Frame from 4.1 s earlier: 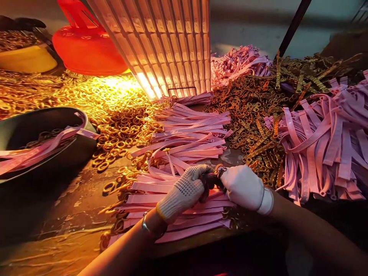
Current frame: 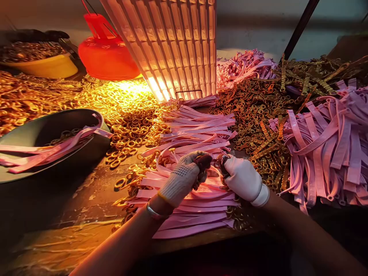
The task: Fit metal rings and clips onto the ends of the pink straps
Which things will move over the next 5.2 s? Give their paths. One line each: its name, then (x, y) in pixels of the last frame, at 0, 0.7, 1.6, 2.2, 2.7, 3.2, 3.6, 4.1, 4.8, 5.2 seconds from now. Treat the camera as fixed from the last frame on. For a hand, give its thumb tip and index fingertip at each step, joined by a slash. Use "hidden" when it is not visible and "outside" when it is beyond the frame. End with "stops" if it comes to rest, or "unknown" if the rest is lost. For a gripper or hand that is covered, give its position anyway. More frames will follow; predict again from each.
bunch of gold metal rings: (200, 178) hidden hidden hidden (197, 180) (207, 192) (202, 185) (204, 183) (206, 182) (208, 180)
pink strap: (171, 159) (173, 162) (210, 170) (206, 168) hidden hidden hidden hidden hidden hidden
gold metal clip: (219, 163) (222, 165) (233, 176) (241, 176) (241, 178) hidden hidden hidden hidden hidden
gold metal clip: hidden hidden hidden hidden (252, 160) (219, 165) (221, 162) (223, 165) (223, 163) (233, 154)
left hand: (211, 159)/(211, 166) (217, 169)/(213, 176) (196, 169)/(202, 170) (200, 163)/(203, 162) (204, 163)/(212, 158) (221, 174)/(226, 170) (215, 162)/(217, 166) (217, 163)/(218, 162) (215, 159)/(218, 155) (221, 163)/(224, 152)
right hand: (228, 173)/(222, 167) (229, 169)/(222, 163) (239, 178)/(237, 179) (249, 165)/(245, 165) (255, 157)/(255, 160) (215, 173)/(203, 163) (219, 165)/(214, 149) (226, 168)/(219, 144) (225, 168)/(220, 150) (225, 149)/(227, 148)

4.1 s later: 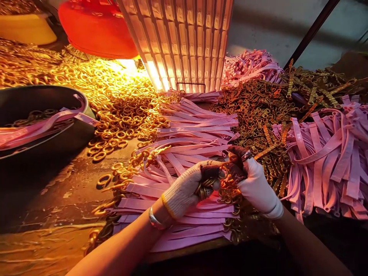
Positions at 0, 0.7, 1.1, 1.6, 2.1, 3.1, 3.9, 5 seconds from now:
bunch of gold metal rings: (207, 189) (208, 187) (211, 185) (215, 182) (209, 185) hidden hidden hidden
pink strap: hidden hidden hidden hidden hidden (196, 148) (185, 155) (173, 159)
gold metal clip: (229, 170) (228, 168) (240, 159) (234, 159) (229, 160) (239, 169) (237, 185) (217, 173)
left hand: (222, 167)/(223, 166) (220, 163)/(222, 158) (228, 169)/(232, 156) (230, 163)/(228, 158) (223, 162)/(220, 170) (222, 161)/(222, 164) (222, 166)/(221, 168) (213, 165)/(206, 179)
right hand: (231, 173)/(226, 147) (230, 173)/(229, 154) (234, 154)/(233, 152) (229, 161)/(231, 155) (227, 166)/(222, 160) (243, 174)/(234, 167) (241, 193)/(228, 185) (230, 181)/(222, 181)

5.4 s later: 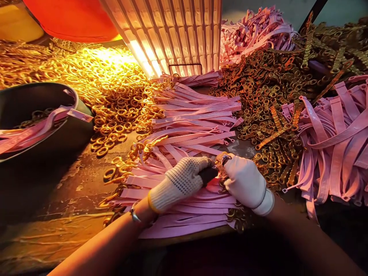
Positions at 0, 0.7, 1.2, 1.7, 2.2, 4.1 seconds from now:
bunch of gold metal rings: hidden hidden (196, 176) (210, 187) (209, 189) hidden
gold metal clip: (221, 164) (226, 171) (234, 162) hidden hidden hidden
left hand: (216, 169)/(212, 175) (219, 170)/(222, 175) (212, 159)/(218, 148) (229, 172)/(236, 154) (227, 172)/(230, 160) (222, 161)/(221, 159)
right hand: (232, 171)/(225, 170) (237, 175)/(233, 175) (242, 157)/(239, 155) (222, 165)/(213, 155) (222, 161)/(216, 145) (235, 166)/(226, 161)

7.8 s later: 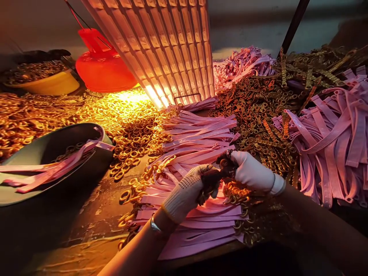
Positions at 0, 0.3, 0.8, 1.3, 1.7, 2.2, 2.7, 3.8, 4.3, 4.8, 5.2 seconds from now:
bunch of gold metal rings: (206, 195) (206, 197) (210, 204) (209, 158) (219, 179) (210, 173) hidden (197, 203) hidden hidden hidden
pink strap: hidden hidden (190, 165) (215, 171) (202, 202) (206, 193) (202, 197) hidden hidden hidden hidden
pink strap: hidden hidden hidden hidden hidden hidden (190, 159) (180, 170) (181, 174) (180, 175) (184, 171)
gold metal clip: (223, 165) (223, 169) (228, 178) (237, 173) (232, 161) (230, 156) (227, 178) hidden hidden hidden hidden
left hand: (219, 170)/(217, 182) (218, 170)/(215, 176) (226, 175)/(222, 190) (222, 144)/(217, 143) (233, 160)/(228, 169) (223, 157)/(222, 163) unknown
right hand: (219, 174)/(215, 167) (228, 177)/(226, 175) (230, 189)/(227, 187) (247, 181)/(241, 180) (237, 169)/(236, 167) (232, 160)/(229, 157) (230, 178)/(229, 181) (230, 187)/(222, 185) (229, 181)/(229, 185) (230, 180)/(224, 178) (231, 182)/(224, 177)

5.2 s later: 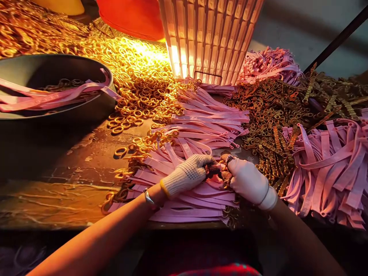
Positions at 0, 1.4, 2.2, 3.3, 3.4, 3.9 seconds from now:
bunch of gold metal rings: hidden hidden (211, 181) (206, 192) (207, 186) hidden
pink strap: (190, 148) (205, 168) hidden hidden hidden hidden
pink strap: hidden (196, 144) (186, 149) (182, 156) (181, 153) (201, 172)
left hand: (217, 167)/(218, 172) (192, 157)/(195, 160) (223, 143)/(231, 158) (230, 171)/(225, 173) (229, 166)/(225, 166) unknown
right hand: (230, 172)/(224, 166) (234, 161)/(229, 162) (226, 165)/(214, 153) (232, 183)/(231, 180) (234, 182)/(231, 179) (251, 167)/(243, 157)

